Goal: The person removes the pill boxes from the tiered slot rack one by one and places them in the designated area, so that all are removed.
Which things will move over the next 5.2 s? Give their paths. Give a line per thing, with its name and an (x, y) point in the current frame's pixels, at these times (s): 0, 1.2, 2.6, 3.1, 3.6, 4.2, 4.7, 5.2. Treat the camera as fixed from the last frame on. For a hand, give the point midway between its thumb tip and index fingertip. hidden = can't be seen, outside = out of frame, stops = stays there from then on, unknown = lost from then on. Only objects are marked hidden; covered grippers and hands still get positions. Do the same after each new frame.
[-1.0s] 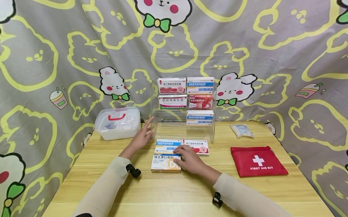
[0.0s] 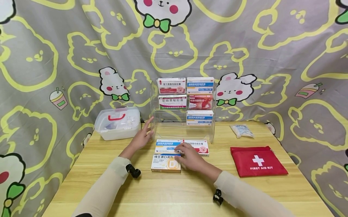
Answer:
right hand: (174, 155) (184, 128) (196, 113) (196, 113) (195, 113) (196, 113) (196, 113) (195, 109)

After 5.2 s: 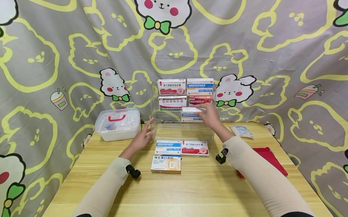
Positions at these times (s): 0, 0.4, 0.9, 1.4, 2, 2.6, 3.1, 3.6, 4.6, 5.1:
blue and white pill box: (195, 115) (194, 114) (194, 120) (195, 130) (197, 145) (197, 157) (196, 159) (196, 163) stops
right hand: (195, 110) (195, 108) (195, 115) (195, 125) (197, 139) (196, 150) (196, 153) (195, 157) (195, 160) (195, 160)

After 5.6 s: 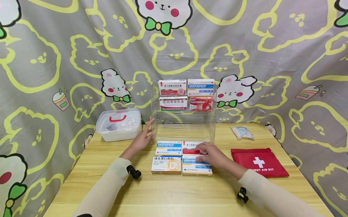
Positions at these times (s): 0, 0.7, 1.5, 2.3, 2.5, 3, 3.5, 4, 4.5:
right hand: (195, 156) (192, 138) (183, 113) (180, 96) (181, 97) (182, 98) (182, 99) (182, 99) (183, 96)

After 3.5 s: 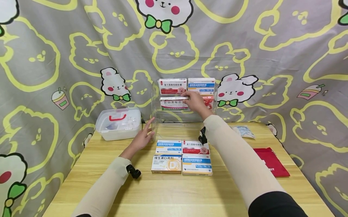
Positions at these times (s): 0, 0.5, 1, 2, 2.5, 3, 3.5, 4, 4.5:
white, green and magenta pill box: (175, 104) (175, 103) (175, 100) (175, 98) (176, 103) (176, 110) (175, 123) (175, 138) (173, 157)
right hand: (182, 98) (183, 98) (184, 95) (184, 93) (186, 97) (185, 104) (185, 116) (184, 132) (181, 150)

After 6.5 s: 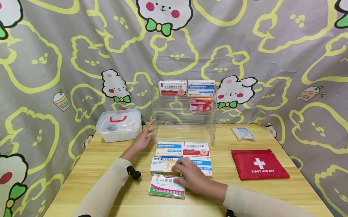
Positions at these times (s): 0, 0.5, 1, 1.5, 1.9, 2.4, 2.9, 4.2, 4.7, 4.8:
right hand: (172, 177) (172, 177) (171, 178) (172, 176) (174, 167) (180, 150) (187, 127) (200, 100) (198, 100) (197, 100)

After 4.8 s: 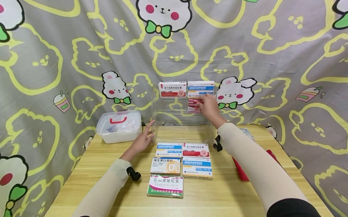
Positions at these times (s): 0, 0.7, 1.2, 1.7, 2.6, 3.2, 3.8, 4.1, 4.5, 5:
red pill box: (199, 106) (198, 106) (198, 106) (197, 102) (194, 108) (194, 119) (196, 134) (197, 147) (198, 163) (199, 178)
right hand: (197, 101) (196, 101) (197, 100) (196, 96) (192, 101) (193, 114) (195, 129) (196, 141) (197, 157) (197, 171)

